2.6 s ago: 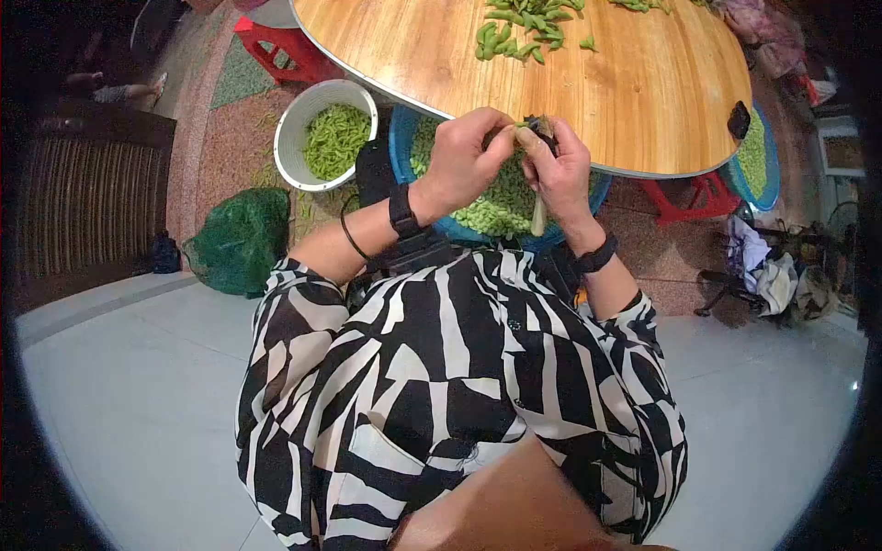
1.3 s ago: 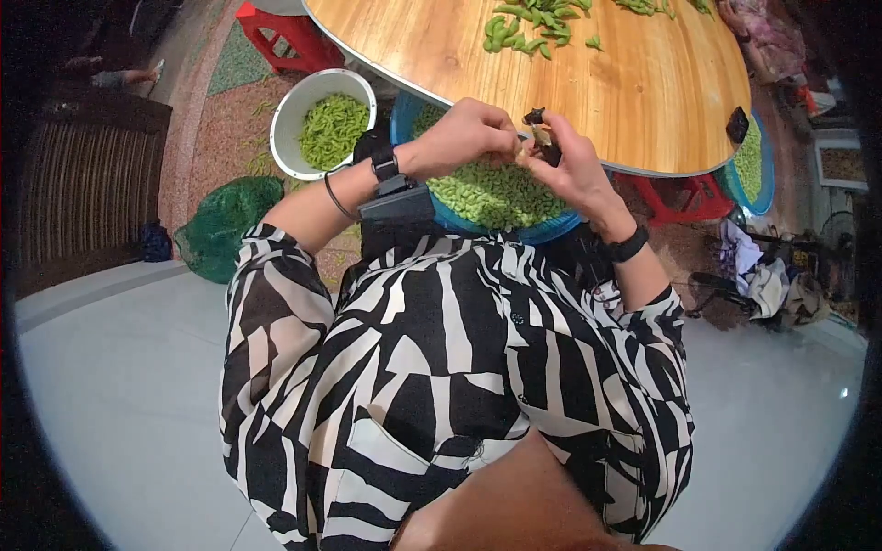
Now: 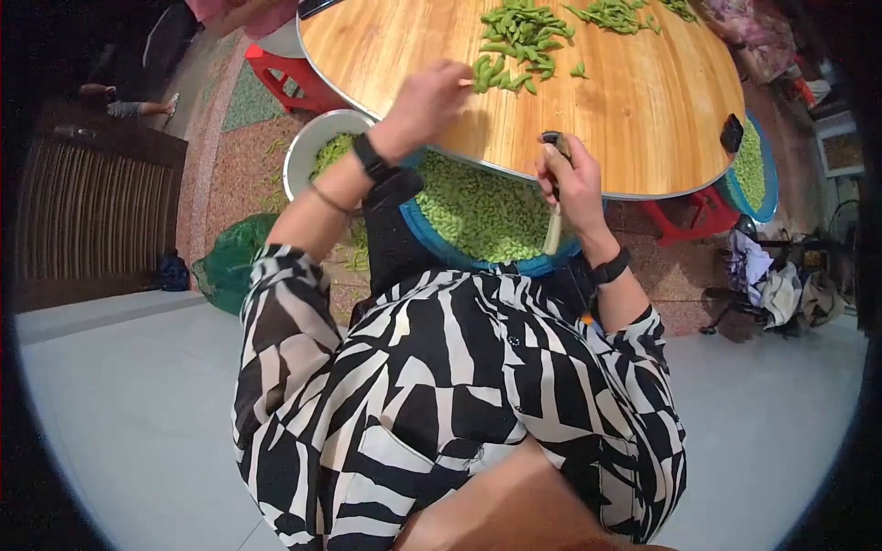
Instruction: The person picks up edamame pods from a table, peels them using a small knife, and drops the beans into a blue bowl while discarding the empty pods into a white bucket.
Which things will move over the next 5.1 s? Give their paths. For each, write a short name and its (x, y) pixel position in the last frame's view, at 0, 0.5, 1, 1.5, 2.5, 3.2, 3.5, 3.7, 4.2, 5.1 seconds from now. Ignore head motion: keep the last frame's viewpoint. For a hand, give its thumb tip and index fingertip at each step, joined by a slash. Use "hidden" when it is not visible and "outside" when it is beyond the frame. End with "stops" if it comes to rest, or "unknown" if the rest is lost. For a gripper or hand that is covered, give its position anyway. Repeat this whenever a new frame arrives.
small knife with cream handle: (555, 197) (547, 191) (550, 205) (559, 203) (579, 210) (574, 202) (572, 197) (577, 203) (577, 201) (544, 189)
green edamame pod: (477, 83) (502, 95) (529, 135) (539, 134) (566, 117) (537, 129) (538, 135) (543, 142) hidden hidden
green edamame pod: hidden hidden (467, 78) (467, 78) (467, 78) (467, 78) (467, 78) (467, 78) (467, 78) (478, 106)
left hand: (470, 87)/(468, 77) (505, 104)/(502, 107) (521, 140)/(521, 149) (523, 128)/(526, 130) (556, 124)/(543, 116) (537, 134)/(546, 143) (532, 133)/(541, 146) (535, 144)/(549, 151) (427, 123)/(423, 121) (476, 111)/(478, 108)
right hand: (544, 152)/(537, 147) (543, 144)/(528, 134) (545, 156)/(523, 126) (552, 154)/(534, 128) (586, 144)/(550, 122) (557, 157)/(543, 134) (546, 167)/(536, 146) (554, 168)/(541, 149) (559, 156)/(545, 137) (531, 142)/(520, 139)

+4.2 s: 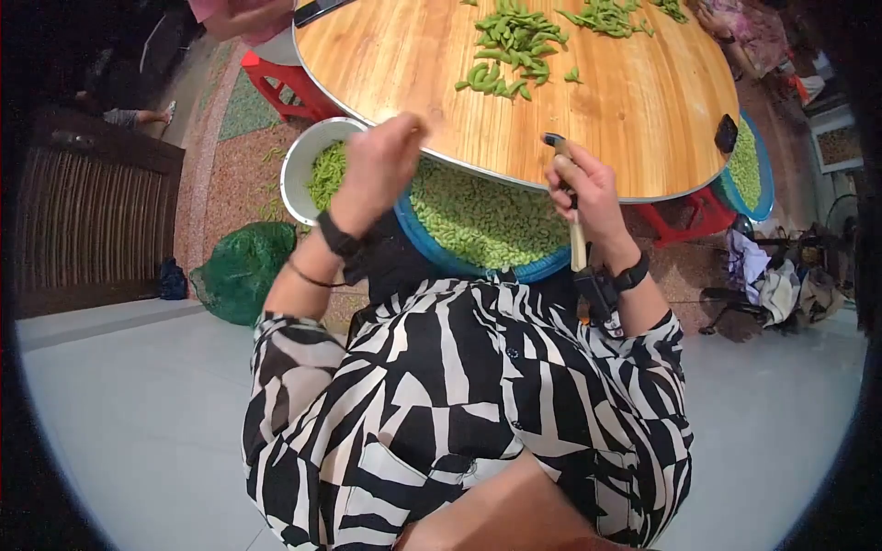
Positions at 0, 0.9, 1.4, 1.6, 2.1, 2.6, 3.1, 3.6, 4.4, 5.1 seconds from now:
small knife with cream handle: (573, 207) (540, 196) (543, 206) (546, 206) (547, 197) (573, 181) (571, 188) (539, 189) (545, 199) (546, 205)
green edamame pod: (463, 85) (474, 114) (514, 140) (516, 142) (522, 153) hidden hidden hidden hidden hidden
green edamame pod: hidden (476, 74) (476, 74) (476, 74) (476, 74) (476, 74) (462, 78) (506, 119) (518, 126) (523, 123)
left hand: (424, 132)/(420, 130) (472, 120)/(474, 117) (506, 142)/(510, 142) (509, 145)/(512, 142) (513, 151)/(516, 154) (444, 86)/(451, 76) (456, 80)/(453, 73) (488, 126)/(494, 119) (502, 133)/(508, 133) (512, 143)/(517, 125)
right hand: (555, 163)/(541, 144) (527, 149)/(516, 147) (530, 164)/(513, 135) (532, 164)/(513, 137) (529, 178)/(520, 146) (568, 139)/(558, 126) (563, 142)/(553, 128) (526, 141)/(513, 139) (534, 148)/(517, 132) (544, 143)/(531, 138)

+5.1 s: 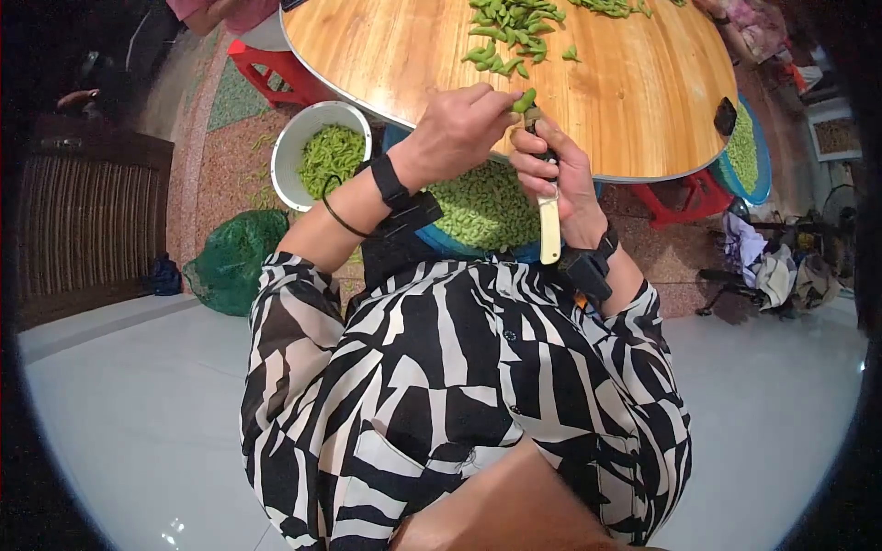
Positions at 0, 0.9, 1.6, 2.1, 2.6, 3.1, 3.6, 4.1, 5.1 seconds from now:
small knife with cream handle: (547, 185) (552, 144) (533, 159) (568, 183) (559, 188) (566, 185) (529, 171) (556, 183) (544, 176)
green edamame pod: (524, 101) (525, 126) (515, 155) (529, 160) (528, 180) (523, 164) hidden hidden hidden
green edamame pod: hidden hidden hidden hidden hidden hidden hidden (473, 46) (515, 104)
left hand: (511, 121)/(517, 103) (511, 133)/(516, 124) (502, 159)/(517, 157) (513, 167)/(523, 145) (516, 193)/(521, 181) (498, 162)/(493, 150) (414, 109)/(414, 99) (466, 52)/(460, 46) (504, 103)/(506, 109)
right hand: (544, 122)/(531, 116) (523, 135)/(529, 118) (524, 161)/(526, 144) (544, 148)/(539, 141) (536, 161)/(529, 163) (540, 149)/(537, 147) (505, 179)/(501, 169) (546, 135)/(531, 134) (533, 127)/(517, 103)

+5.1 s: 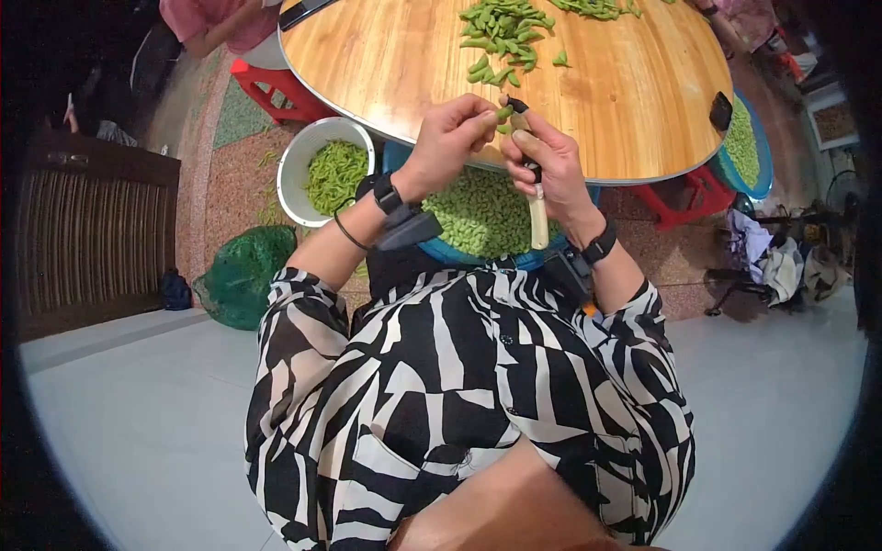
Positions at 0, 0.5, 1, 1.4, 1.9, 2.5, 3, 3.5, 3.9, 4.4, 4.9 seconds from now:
small knife with cream handle: (535, 182) (535, 168) (561, 167) (556, 182) (542, 194) (544, 194) (526, 178) (539, 167) (550, 171) (530, 180) (536, 177)
green edamame pod: (503, 113) (504, 134) hidden hidden hidden hidden hidden hidden hidden hidden hidden
green edamame pod: (504, 128) (504, 128) (504, 128) (515, 122) (516, 128) (512, 132) (503, 158) (475, 147) hidden hidden hidden
left hand: (492, 113)/(495, 119) (496, 132)/(497, 144) (463, 135)/(470, 125) (507, 128)/(503, 125) (505, 135)/(503, 129) (504, 138)/(506, 136) (497, 148)/(496, 153) (468, 143)/(472, 147) (391, 155)/(388, 150) (478, 81)/(476, 76) (481, 87)/(475, 84)
right hand: (521, 134)/(505, 112) (515, 168)/(509, 137) (553, 123)/(543, 112) (543, 140)/(531, 133) (527, 153)/(512, 132) (530, 157)/(510, 131) (516, 182)/(513, 157) (513, 162)/(511, 145) (525, 167)/(525, 161) (500, 175)/(502, 160) (520, 139)/(509, 124)

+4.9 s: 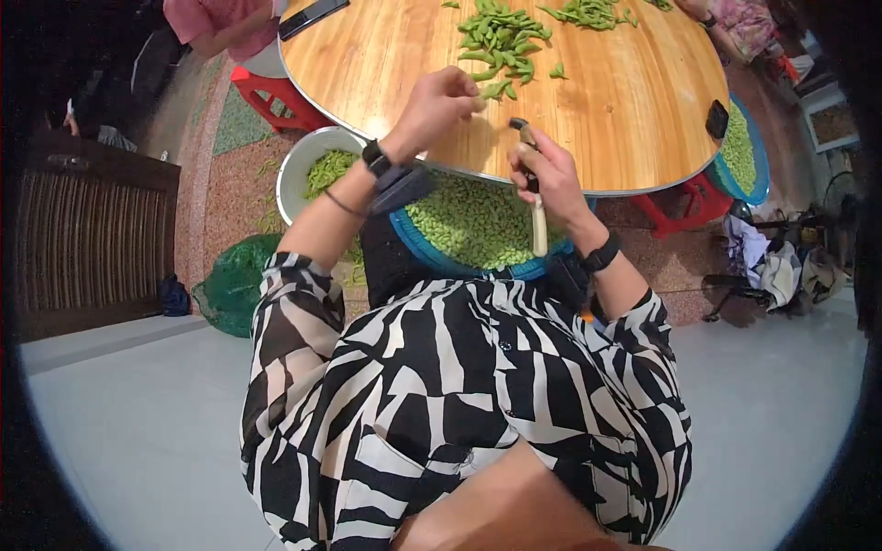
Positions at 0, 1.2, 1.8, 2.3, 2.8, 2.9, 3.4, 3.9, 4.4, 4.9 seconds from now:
small knife with cream handle: (533, 190) (545, 211) (536, 213) (538, 217) (543, 215) (545, 211) (534, 213) (545, 206) (540, 215) (531, 189)
green edamame pod: (482, 98) (514, 143) (513, 145) (512, 154) (513, 169) (514, 175) (522, 160) (507, 144) (513, 154) (502, 160)
left hand: (479, 100)/(473, 97) (509, 152)/(502, 147) (505, 140)/(514, 147) (504, 151)/(516, 156) (514, 170)/(514, 164) (513, 172)/(512, 165) (510, 157)/(516, 146) (498, 150)/(506, 146) (505, 156)/(510, 159) (496, 157)/(500, 163)
right hand: (517, 153)/(506, 138) (531, 162)/(516, 147) (520, 174)/(512, 172) (520, 180)/(514, 163) (520, 168)/(520, 169) (523, 168)/(524, 176) (528, 160)/(520, 162) (539, 159)/(523, 146) (530, 173)/(508, 148) (510, 186)/(508, 163)

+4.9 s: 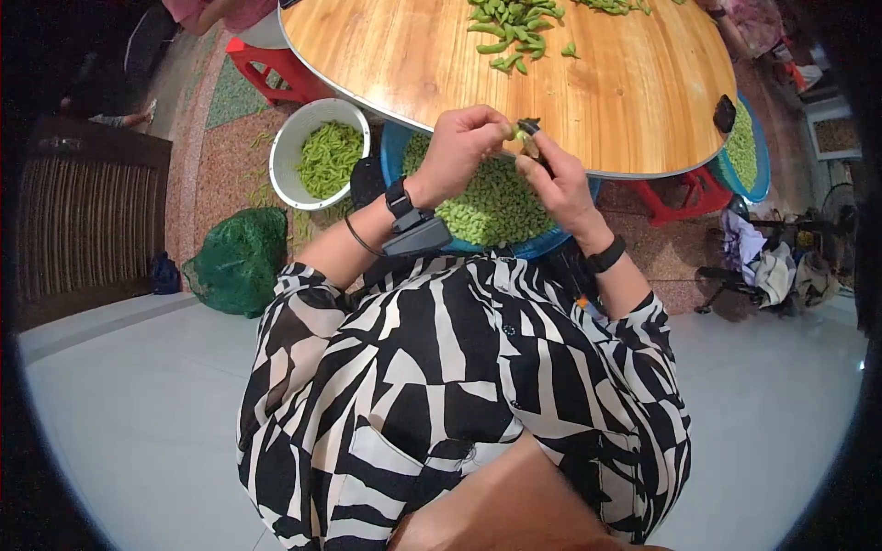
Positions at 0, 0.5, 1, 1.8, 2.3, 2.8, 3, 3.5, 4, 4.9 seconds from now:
small knife with cream handle: (542, 164) (563, 161) (519, 146) (551, 176) (549, 182) (548, 186) (549, 184) (551, 183) (553, 189) (540, 186)
green edamame pod: hidden hidden hidden (508, 84) (525, 110) (524, 113) (526, 114) (529, 122) (526, 145) (509, 139)
left hand: (507, 129)/(510, 135) (400, 148)/(394, 147) (487, 42)/(483, 35) (499, 87)/(498, 81) (518, 122)/(522, 118) (517, 123)/(522, 117) (519, 124)/(521, 119) (516, 127)/(521, 125) (514, 144)/(516, 148) (509, 144)/(518, 132)
right hand: (520, 159)/(519, 136) (542, 148)/(544, 140) (483, 140)/(486, 126) (546, 132)/(532, 117) (545, 134)/(525, 122) (546, 137)/(523, 118) (541, 139)/(525, 111) (539, 149)/(524, 114) (541, 143)/(528, 143) (529, 139)/(524, 140)

